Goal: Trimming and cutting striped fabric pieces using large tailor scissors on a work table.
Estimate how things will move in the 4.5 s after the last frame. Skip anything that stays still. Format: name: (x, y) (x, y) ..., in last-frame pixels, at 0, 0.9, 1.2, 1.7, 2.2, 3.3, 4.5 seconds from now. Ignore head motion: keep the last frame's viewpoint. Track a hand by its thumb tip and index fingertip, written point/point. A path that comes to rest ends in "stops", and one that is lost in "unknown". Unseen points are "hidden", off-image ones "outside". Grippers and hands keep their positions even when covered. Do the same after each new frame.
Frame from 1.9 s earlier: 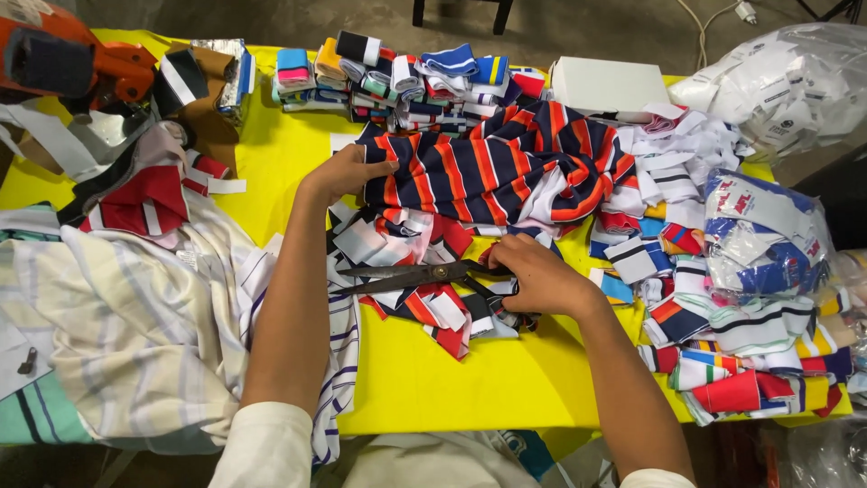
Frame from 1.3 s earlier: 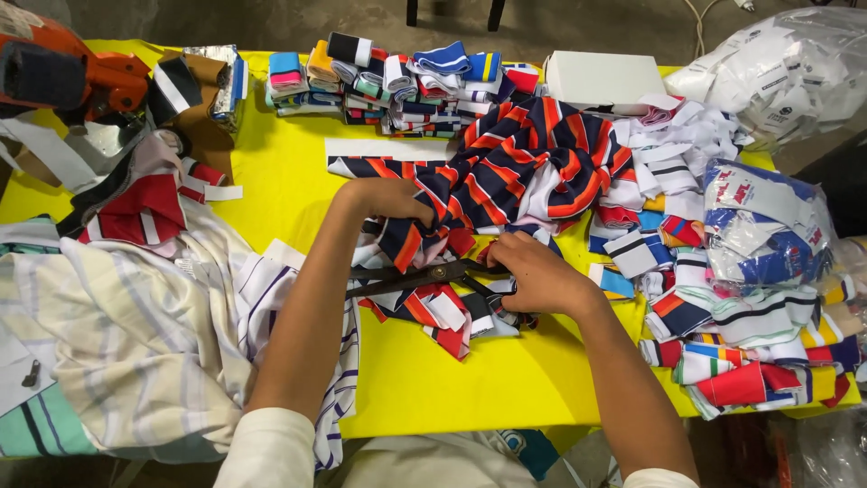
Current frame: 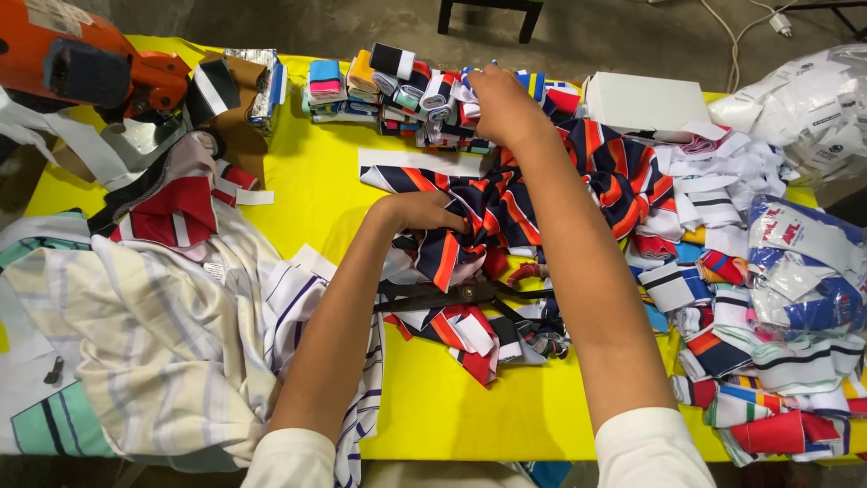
navy and orange striped fabric: (522, 197) (533, 182) stops
bunch of folded blue, white and red fabric strips: (474, 89) (516, 30) (516, 34) (396, 33) (277, 72) (294, 109) (293, 104)
left hand: (470, 226)/(453, 223) (488, 159)/(477, 134) (483, 148)/(476, 113) (473, 137)/(460, 133) (482, 140)/(483, 142) (300, 92)/(232, 69) (393, 193)/(366, 200)
right hand: (489, 125)/(472, 97) (519, 35)/(527, 20) (517, 44)/(525, 28) (395, 44)/(402, 19) (279, 82)/(295, 69) (540, 241)/(542, 220) (534, 306)/(521, 280)

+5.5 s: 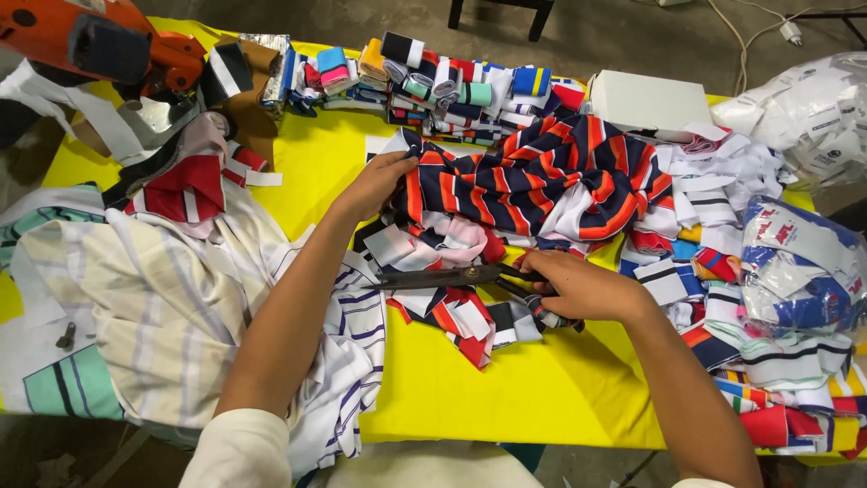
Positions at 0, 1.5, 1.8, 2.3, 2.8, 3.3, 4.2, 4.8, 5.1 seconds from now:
navy and orange striped fabric: (528, 179) (533, 174) (534, 167) (532, 164) (541, 164) (546, 167) (555, 168) (553, 176) (548, 175)
large tailor scissors: (474, 274) (534, 232) (516, 252) (502, 248) (487, 244) (492, 240) (501, 234) (502, 248) (493, 246)
left hand: (415, 159)/(420, 158) (414, 113)/(426, 116) (403, 88)/(415, 92) (391, 92)/(405, 93) (403, 93)/(397, 80) (434, 107)/(436, 88) (448, 102)/(460, 75) (441, 90)/(457, 141) (424, 97)/(424, 136)
right hand: (543, 309)/(524, 270) (576, 295)/(518, 287) (568, 294)/(513, 295) (540, 295)/(502, 294) (514, 296)/(478, 289) (513, 297)/(475, 280) (519, 273)/(498, 287) (515, 307)/(489, 286) (506, 307)/(482, 290)

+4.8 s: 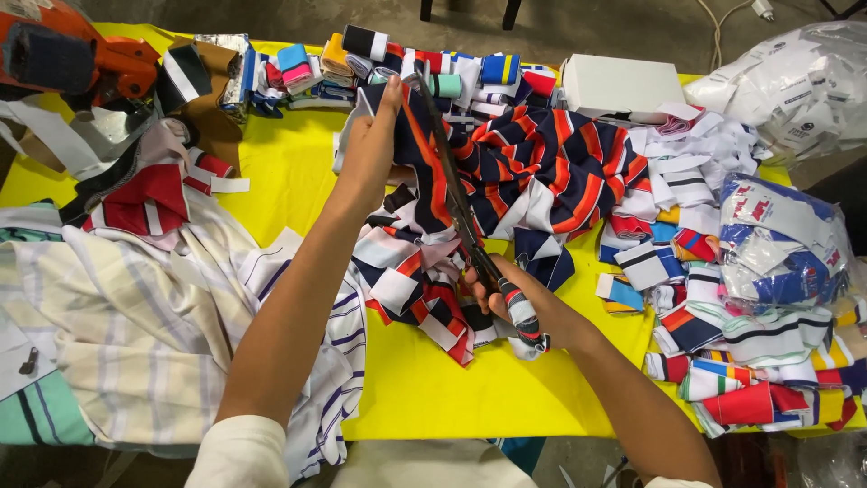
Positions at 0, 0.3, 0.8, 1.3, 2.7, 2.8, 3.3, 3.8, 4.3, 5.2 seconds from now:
navy and orange striped fabric: (512, 163) (506, 162) (496, 152) (501, 153) (506, 154) (507, 155) (504, 152) (506, 152) (506, 153) (488, 157)
large tailor scissors: (471, 241) (462, 239) (460, 235) (462, 234) (464, 235) (465, 235) (465, 235) (464, 235) (463, 235) (459, 272)
left hand: (398, 79)/(421, 131) (381, 87)/(385, 128) (370, 74)/(379, 90) (418, 94)/(416, 80) (420, 118)/(436, 93) (416, 114)/(436, 96) (411, 119)/(402, 98) (410, 120)/(403, 93) (396, 118)/(424, 109) (335, 74)/(352, 91)
right hand: (489, 301)/(465, 280) (480, 301)/(458, 284) (490, 300)/(458, 281) (481, 303)/(458, 278) (476, 300)/(448, 285) (475, 301)/(450, 287) (475, 295)/(459, 291) (469, 296)/(461, 292) (460, 303)/(455, 296) (491, 327)/(461, 333)

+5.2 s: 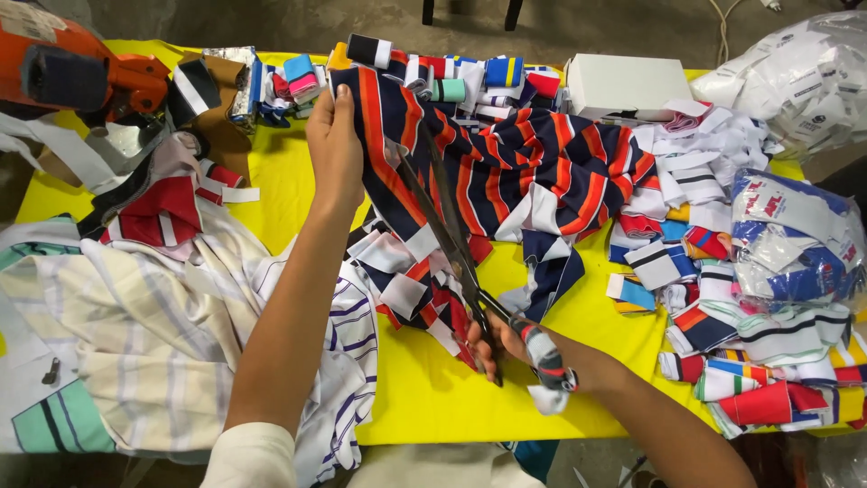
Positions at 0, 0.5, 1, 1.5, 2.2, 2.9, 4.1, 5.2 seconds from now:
navy and orange striped fabric: (494, 163) (507, 172) (503, 171) (509, 173) (508, 171) (512, 164) (512, 161) (521, 164)
large tailor scissors: (467, 278) (477, 254) (474, 246) (472, 248) (471, 242) (473, 248) (467, 257) (471, 256)
left hand: (341, 86)/(359, 102) (405, 161)/(371, 150) (393, 139)/(392, 149) (402, 172)/(387, 157) (412, 169)/(390, 167) (356, 81)/(370, 99) (386, 84)/(391, 91) (417, 116)/(433, 132)
right hand: (501, 332)/(471, 338) (497, 341)/(473, 326) (485, 286)/(471, 294) (491, 293)/(466, 282) (499, 293)/(472, 283) (493, 305)/(471, 297) (483, 315)/(465, 305) (482, 321)/(461, 296)

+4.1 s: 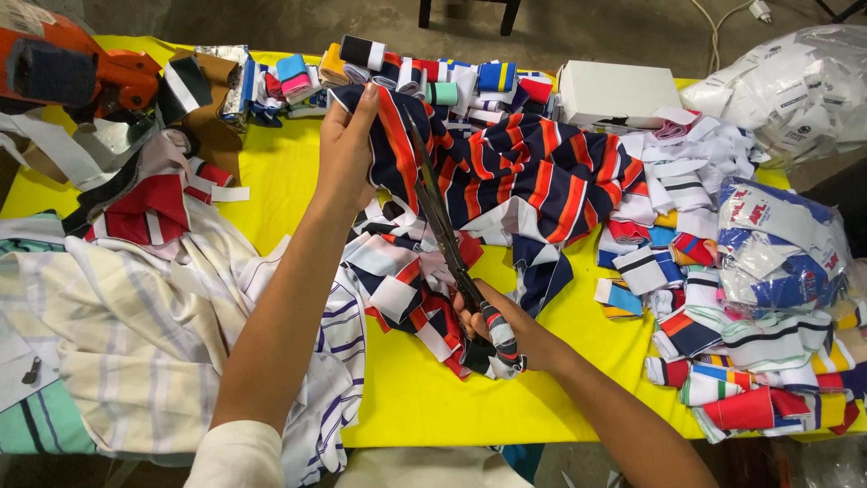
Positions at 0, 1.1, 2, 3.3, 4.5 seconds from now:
large tailor scissors: (454, 260) (458, 260) (458, 263) (445, 221) (449, 236)
left hand: (373, 87)/(378, 95) (404, 119)/(420, 136) (408, 134)/(417, 113) (393, 123)/(380, 83) (361, 116)/(362, 89)
right hand: (468, 319)/(451, 308) (468, 325)/(448, 299) (454, 337)/(438, 298) (435, 285)/(442, 263) (447, 296)/(446, 286)

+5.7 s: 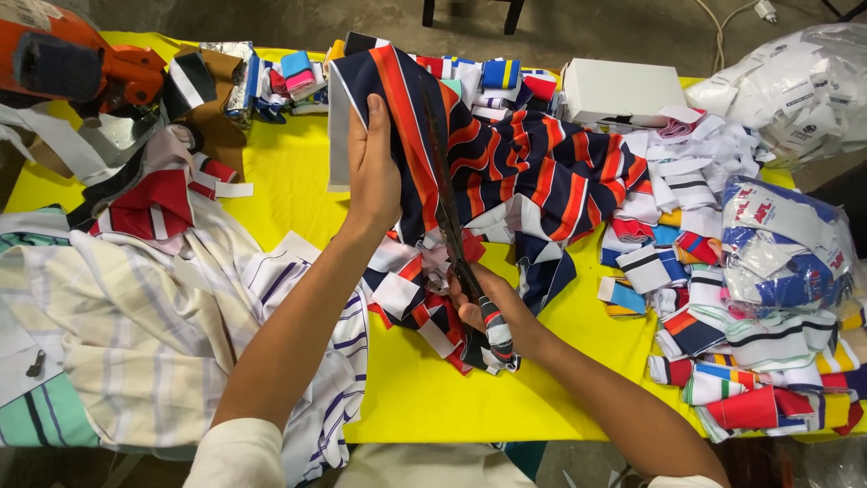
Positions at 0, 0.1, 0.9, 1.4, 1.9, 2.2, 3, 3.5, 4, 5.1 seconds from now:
navy and orange striped fabric: (488, 156) (489, 156) (486, 156) (486, 157) (487, 157) (485, 157) (486, 157) (476, 158) (490, 161) (501, 170)
large tailor scissors: (454, 244) (454, 244) (453, 245) (452, 244) (450, 244) (450, 244) (450, 240) (523, 253) (506, 265) (496, 265)
left hand: (367, 107)/(384, 83) (368, 109)/(382, 86) (364, 109)/(375, 84) (364, 107)/(378, 84) (363, 108)/(379, 87) (362, 105)/(379, 85) (362, 110)/(372, 88) (339, 75)/(333, 65) (403, 102)/(409, 84) (396, 132)/(410, 148)
right hand: (452, 307)/(450, 305) (448, 305)/(446, 300) (452, 297)/(454, 302) (451, 296)/(455, 304) (448, 296)/(452, 304) (447, 293)/(451, 305) (447, 292)/(455, 306) (556, 307)/(546, 254) (530, 266)/(534, 227) (481, 223)/(483, 189)

